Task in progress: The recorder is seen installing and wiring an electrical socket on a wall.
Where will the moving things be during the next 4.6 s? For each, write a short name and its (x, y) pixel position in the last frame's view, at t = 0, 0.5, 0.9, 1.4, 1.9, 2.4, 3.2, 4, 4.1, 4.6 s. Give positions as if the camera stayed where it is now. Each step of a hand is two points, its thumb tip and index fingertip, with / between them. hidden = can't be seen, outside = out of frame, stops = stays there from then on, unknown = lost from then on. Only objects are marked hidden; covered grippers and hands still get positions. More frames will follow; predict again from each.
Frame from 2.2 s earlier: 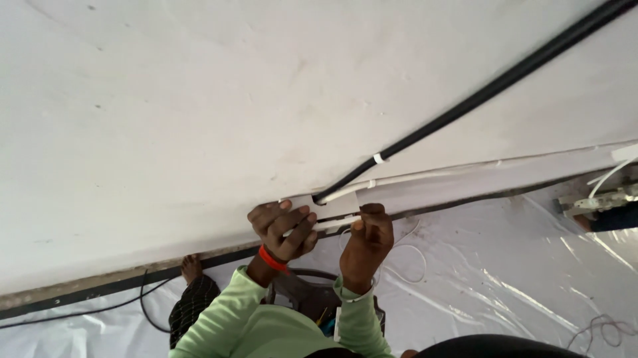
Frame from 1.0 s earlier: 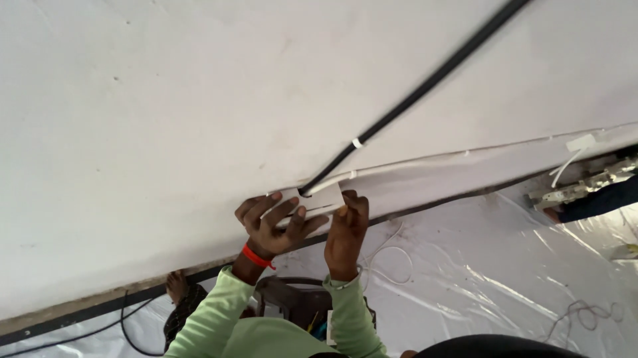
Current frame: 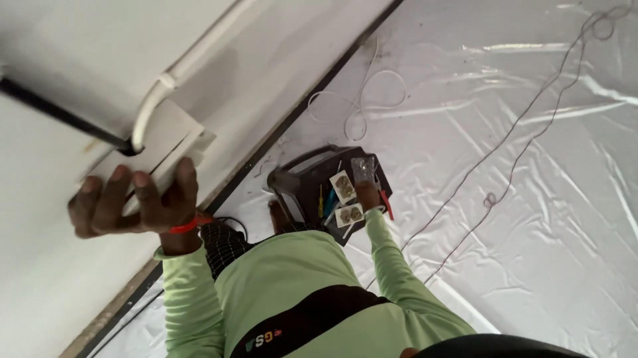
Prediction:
white socket faceplate: (171, 171) (178, 169) (176, 173) (177, 173) (179, 165) (180, 163) (177, 165) (189, 169) stops
blue screwdriver: (330, 202) (330, 202) (334, 197) (339, 191) (342, 188) (338, 193) (319, 176) (284, 221) (280, 221) (273, 229)
left hand: (189, 166)/(140, 178) (192, 164)/(148, 170) (195, 166)/(151, 171) (197, 169)/(152, 175) (194, 166)/(150, 170) (191, 161)/(150, 167) (200, 157)/(152, 164) (214, 160)/(166, 169) stops
right hand: (351, 181)/(350, 181) (321, 201)/(330, 195) (327, 202)/(334, 200) (327, 201)/(331, 200) (330, 196)/(345, 193) (332, 198)/(339, 198) (334, 189)/(328, 183) (326, 212)/(333, 198) (325, 212)/(333, 197) (328, 215)/(337, 199)

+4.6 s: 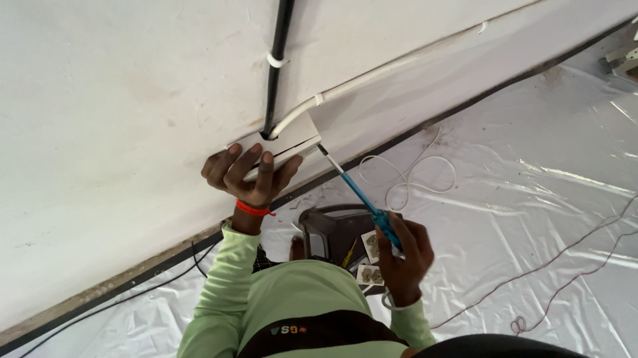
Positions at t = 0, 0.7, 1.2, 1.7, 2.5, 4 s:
white socket faceplate: (284, 156) (297, 154) (286, 154) (280, 161) (285, 161) (319, 169)
blue screwdriver: (367, 204) (376, 211) (372, 195) (353, 204) (348, 216) (375, 213)
left hand: (302, 157)/(272, 153) (306, 153)/(278, 151) (290, 152)/(269, 152) (285, 156)/(267, 156) (288, 159)/(272, 159) (366, 186)/(367, 189)
right hand: (379, 228)/(392, 214) (392, 241)/(398, 232) (389, 217)/(403, 214) (380, 231)/(384, 227) (371, 223)/(355, 247) (378, 231)/(390, 226)

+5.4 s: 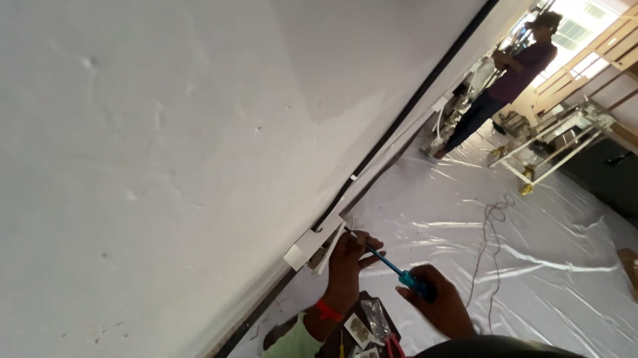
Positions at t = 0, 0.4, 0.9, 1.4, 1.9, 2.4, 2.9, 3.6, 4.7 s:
blue screwdriver: (395, 270) (399, 270) (397, 266) (400, 266) (396, 260) (387, 266) (391, 268) (387, 258) (385, 275)
left hand: (362, 239)/(366, 238) (368, 239)/(372, 237) (362, 237)/(366, 233) (361, 235)/(368, 231) (331, 246)/(338, 233) (327, 244)/(329, 234) (330, 246)/(334, 238) (330, 239)/(348, 237) (367, 251)/(379, 255)
right hand: (403, 283)/(408, 281) (413, 285)/(409, 290) (405, 283)/(413, 278) (408, 276)/(413, 269) (400, 283)/(410, 272) (399, 284)/(399, 288) (407, 280)/(404, 288) (403, 274)/(402, 277) (404, 282)/(400, 293)

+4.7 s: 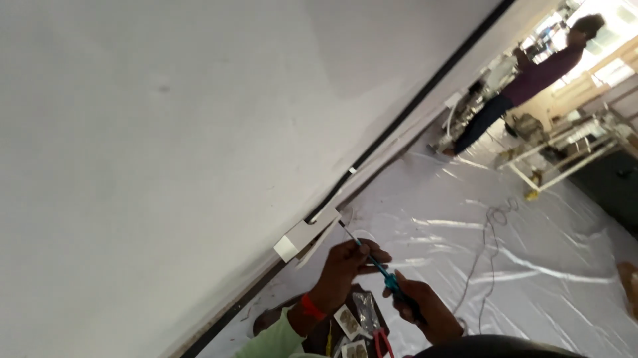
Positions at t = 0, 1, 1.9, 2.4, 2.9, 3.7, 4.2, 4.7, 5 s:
white socket faceplate: (318, 239) (318, 239) (318, 239) (318, 239) (318, 239) (318, 239) (318, 239) (293, 216) (276, 221)
blue screwdriver: (382, 271) (383, 263) (383, 253) (375, 253) (343, 267) (346, 269) (356, 243) (342, 223) (313, 227)
left hand: (365, 246)/(376, 250) (364, 238)/(376, 242) (352, 233)/(358, 237) (295, 270)/(297, 271) (278, 293)/(279, 296) (279, 289)/(276, 289) (268, 229)/(242, 214) (270, 225)/(256, 219) (262, 234)/(240, 229)
right hand: (400, 279)/(395, 290) (400, 273)/(396, 283) (401, 269)/(393, 279) (368, 267)/(369, 263) (345, 274)/(348, 276) (346, 277)/(354, 279) (346, 257)/(350, 257) (322, 230)/(324, 229) (293, 220)/(294, 217)

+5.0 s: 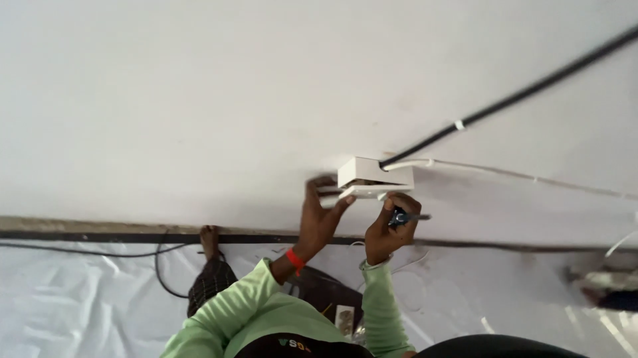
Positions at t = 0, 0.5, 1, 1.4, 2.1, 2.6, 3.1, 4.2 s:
white socket faceplate: (375, 191) (353, 189) (352, 189) (350, 189) (358, 194) (354, 190) (354, 184) (353, 174)
blue screwdriver: (404, 217) (385, 203) (371, 217) (367, 217) (399, 218) (398, 216) (410, 214) (406, 205)
left hand: (352, 195)/(334, 179) (340, 196)/(339, 198) (337, 196)/(333, 182) (337, 195)/(333, 183) (338, 212)/(332, 203) (334, 206)/(321, 199) (324, 209)/(324, 194) (340, 212)/(319, 175)
right hand: (390, 199)/(392, 198) (377, 184)/(380, 184) (374, 187)/(380, 186) (374, 186)/(378, 186) (376, 187)/(384, 183) (373, 180)/(379, 177) (376, 179)/(381, 177) (377, 170)/(382, 171)

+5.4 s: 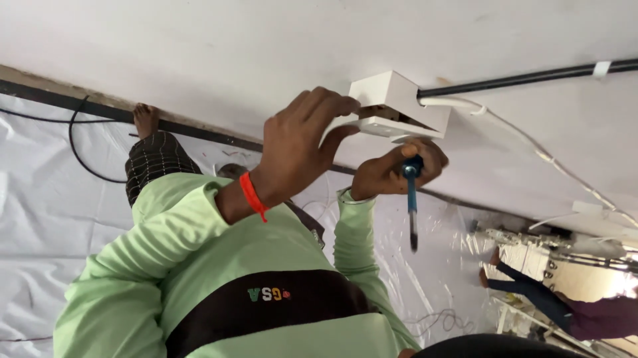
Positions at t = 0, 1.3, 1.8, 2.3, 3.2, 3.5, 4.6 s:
white socket faceplate: (395, 129) (386, 164) (391, 178) (394, 171) (385, 155) (384, 148) hidden
blue screwdriver: (412, 194) (388, 206) (387, 242) (396, 224) (324, 214) (318, 199) (306, 138)
left hand: (353, 129)/(355, 108) (381, 146)/(375, 126) (390, 174)/(372, 150) (394, 179)/(386, 141) (349, 119)/(350, 120) (342, 117)/(346, 118) unknown
right hand: (416, 148)/(416, 147) (409, 171)/(408, 170) (426, 189)/(420, 185) (425, 187)/(418, 186) (353, 154)/(369, 159) (350, 143)/(366, 145) (303, 145)/(313, 136)

